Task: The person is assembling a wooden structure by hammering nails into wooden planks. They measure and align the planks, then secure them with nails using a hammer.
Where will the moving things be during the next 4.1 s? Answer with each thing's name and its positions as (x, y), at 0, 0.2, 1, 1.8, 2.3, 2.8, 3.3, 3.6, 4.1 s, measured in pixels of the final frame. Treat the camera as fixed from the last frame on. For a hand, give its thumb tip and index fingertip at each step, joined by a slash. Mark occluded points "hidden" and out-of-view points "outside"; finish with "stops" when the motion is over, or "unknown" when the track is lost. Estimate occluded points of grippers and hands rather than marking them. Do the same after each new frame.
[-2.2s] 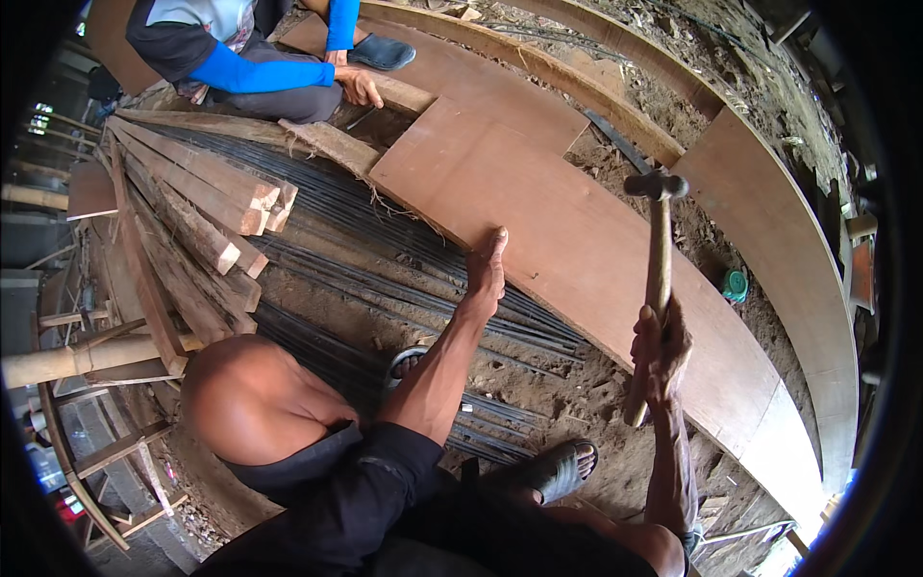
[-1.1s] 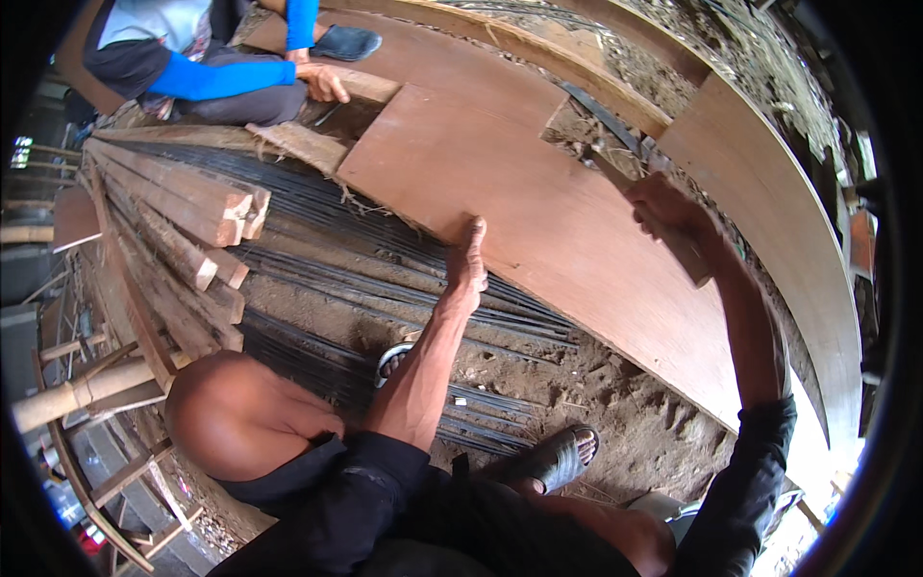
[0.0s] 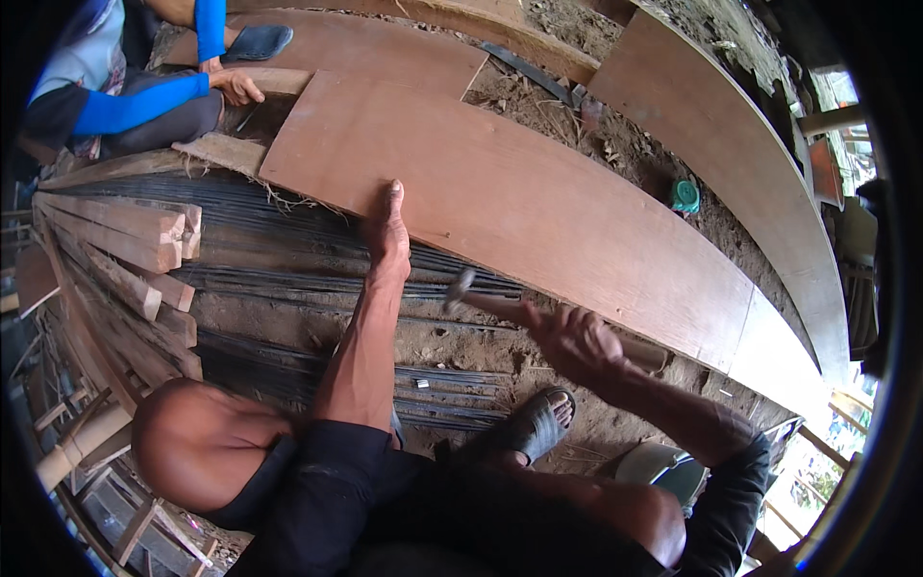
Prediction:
wooden-handled hammer: (519, 313) (503, 375) (521, 288) (521, 261) (599, 293) (501, 281) (521, 268) (524, 258) (468, 237)
left hand: (397, 187)/(393, 194) (397, 188)/(392, 193) (400, 185)/(396, 190) (399, 185)/(395, 183) (398, 188)/(395, 192) (397, 191)/(395, 190) (399, 187)/(398, 193) (366, 213)/(375, 224) (288, 165)/(284, 156)
right hand: (543, 330)/(531, 301) (529, 329)/(513, 304) (531, 351)/(546, 304) (534, 312)/(547, 271) (553, 344)/(588, 303) (512, 322)/(521, 288) (515, 310)/(532, 279) (525, 299)/(535, 281) (473, 273)/(480, 254)

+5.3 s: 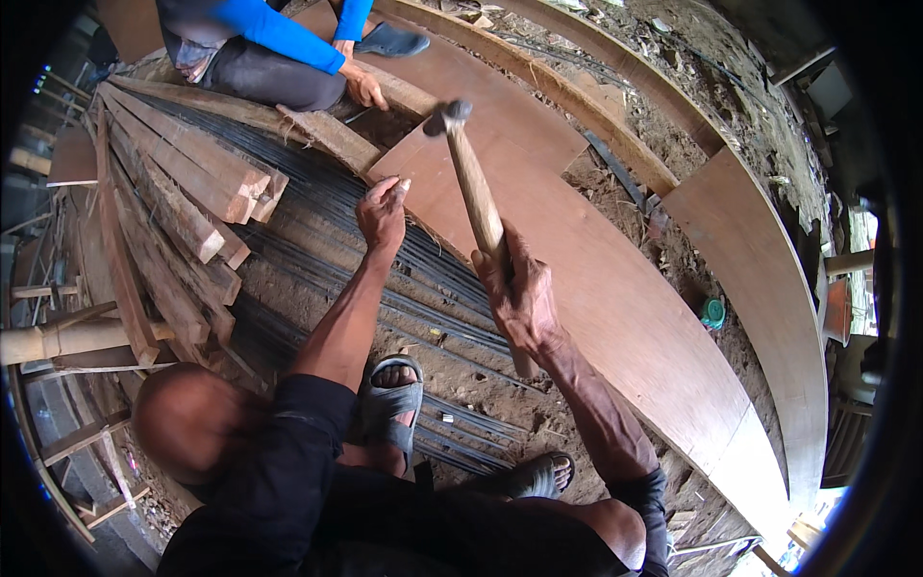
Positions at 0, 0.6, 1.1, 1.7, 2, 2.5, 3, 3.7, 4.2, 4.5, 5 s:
wooden-handled hammer: (482, 213) (482, 188) (447, 215) (456, 202) (447, 223) (477, 137) (449, 179) (473, 161) (523, 141) (449, 202) (455, 207)
left hand: (404, 183)/(399, 179) (410, 185)/(409, 183) (412, 187)/(410, 186) (389, 159)/(388, 172) (391, 159)/(393, 165) (389, 161)/(390, 167) (388, 163)/(391, 166) (388, 161)/(390, 166) (388, 161)/(390, 169) (383, 161)/(387, 166) (388, 167)/(392, 173)
right hand: (478, 258)/(497, 224) (470, 246)/(499, 202) (451, 254)/(462, 211) (462, 236)/(475, 207) (456, 255)/(465, 219) (470, 186)/(482, 160) (454, 225)/(476, 191) (476, 217)/(490, 194) (494, 213)/(518, 186) (450, 243)/(469, 221) (457, 260)/(473, 232)

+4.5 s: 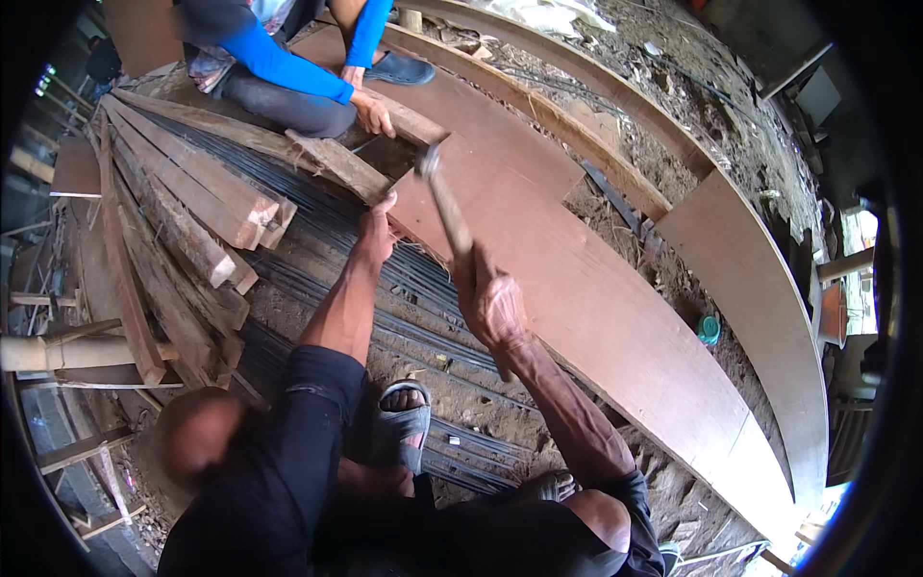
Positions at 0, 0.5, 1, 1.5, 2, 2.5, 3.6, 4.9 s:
wooden-handled hammer: (456, 234) (460, 238) (668, 417) (736, 543) (537, 476) (552, 468) (602, 492) (583, 469)
left hand: (389, 191)/(391, 196) (393, 198)/(397, 204) (365, 194)/(361, 210) (383, 229)/(379, 230) (473, 478)/(487, 469) (528, 504)/(528, 491) (522, 514)/(529, 510) (543, 509)/(559, 488)
right hand: (458, 273)/(475, 252) (462, 288)/(478, 261) (668, 445)/(663, 436) (726, 531)/(720, 530) (536, 504)/(550, 491) (579, 531)/(592, 513) (671, 491)/(663, 490) (544, 474)/(547, 472)

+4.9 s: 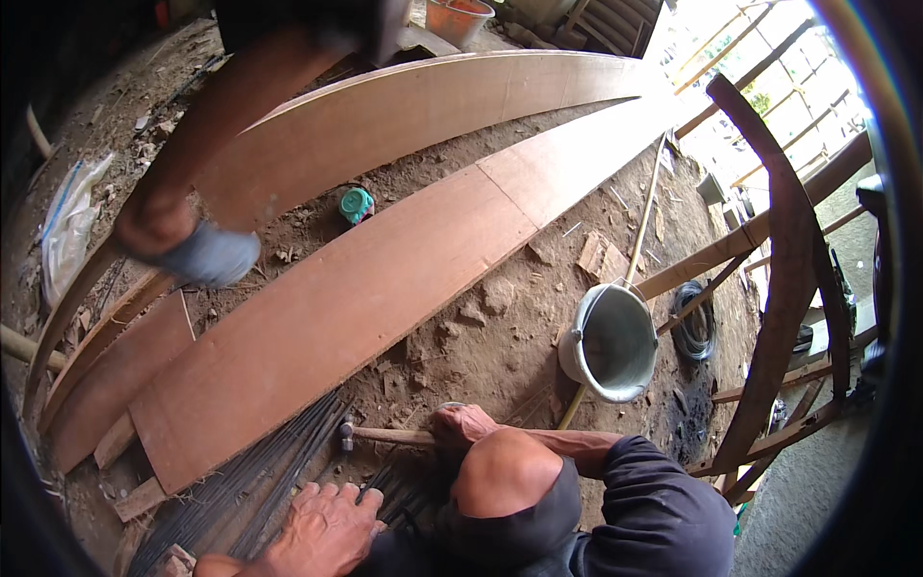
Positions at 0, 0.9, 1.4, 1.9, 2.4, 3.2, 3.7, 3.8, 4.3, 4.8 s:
left hand: (381, 527)/(368, 504) (375, 513)/(365, 488) (374, 511)/(367, 491) (368, 507)/(360, 487) (365, 509)/(359, 479) (367, 509)/(361, 480) (369, 509)/(361, 482) (369, 507)/(361, 476) (357, 493)/(348, 458) (349, 481)/(334, 447)

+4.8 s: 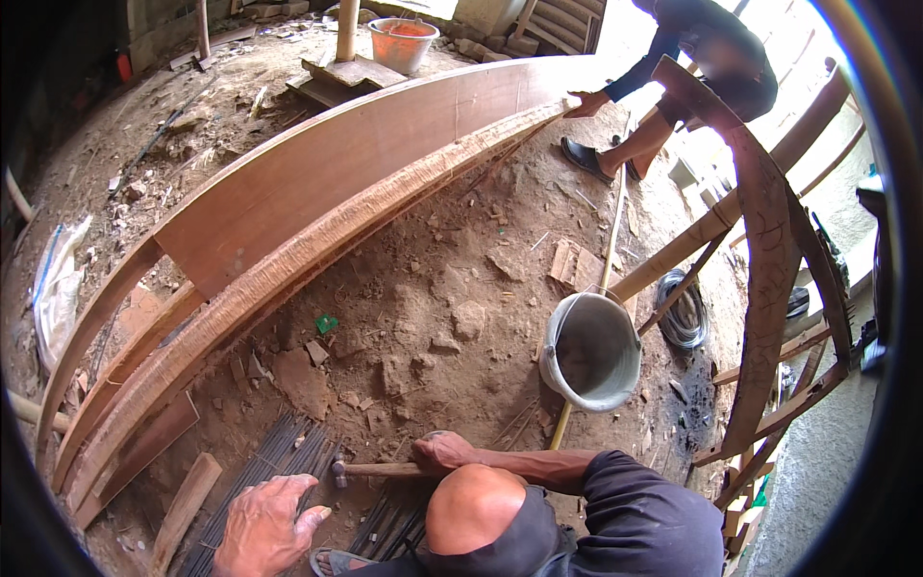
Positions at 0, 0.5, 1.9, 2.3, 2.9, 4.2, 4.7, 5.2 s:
wooden-handled hammer: (389, 469) (390, 469) (359, 476) (356, 473) (382, 468) (401, 468) stops
teal tape measure: (319, 248) (319, 248) (319, 248) (319, 248) (319, 248) (319, 248) (312, 244) (353, 356)
right hand: (416, 457)/(422, 451) (411, 472)/(417, 459) (466, 554)/(439, 545) (461, 557)/(445, 539) (396, 474)/(391, 460) (313, 307)/(323, 277) (307, 258)/(322, 225) (362, 376)/(347, 346)

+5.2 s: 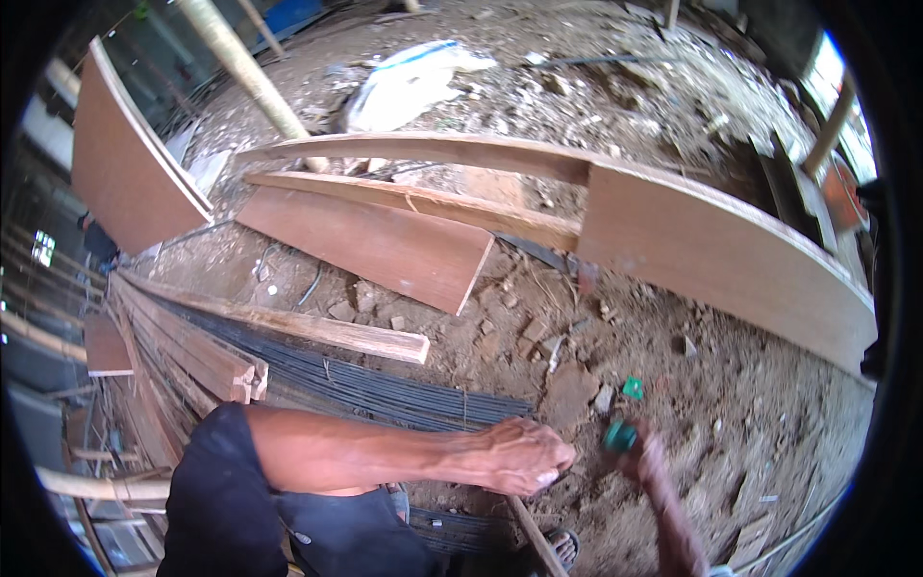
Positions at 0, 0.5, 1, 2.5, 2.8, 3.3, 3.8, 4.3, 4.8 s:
teal tape measure: (620, 437) (573, 484) stops
short plywood piece: (368, 245) (368, 245) (375, 245) (316, 360) (248, 353) (252, 400) (290, 351) hidden hidden
long curved wooden frame with plywood panel: (692, 252) (692, 252) (683, 240) (683, 240) (675, 240) (674, 232) (672, 242) (708, 271) (716, 334)
left hand: (547, 469)/(550, 463) (502, 339)/(504, 340) (499, 255)/(502, 262) (298, 399)/(304, 396) (213, 376)/(218, 368) (270, 373)/(268, 370) (578, 205)/(554, 199) (570, 242)/(560, 210) (579, 307)/(561, 276)
right hand: (603, 452)/(622, 419) (636, 407)/(656, 368) (706, 203)/(725, 166) (706, 209)/(724, 201) (700, 210)/(720, 202) (694, 208)/(714, 200) (694, 210)/(709, 205) (701, 251)/(714, 240) (704, 297)/(720, 303)

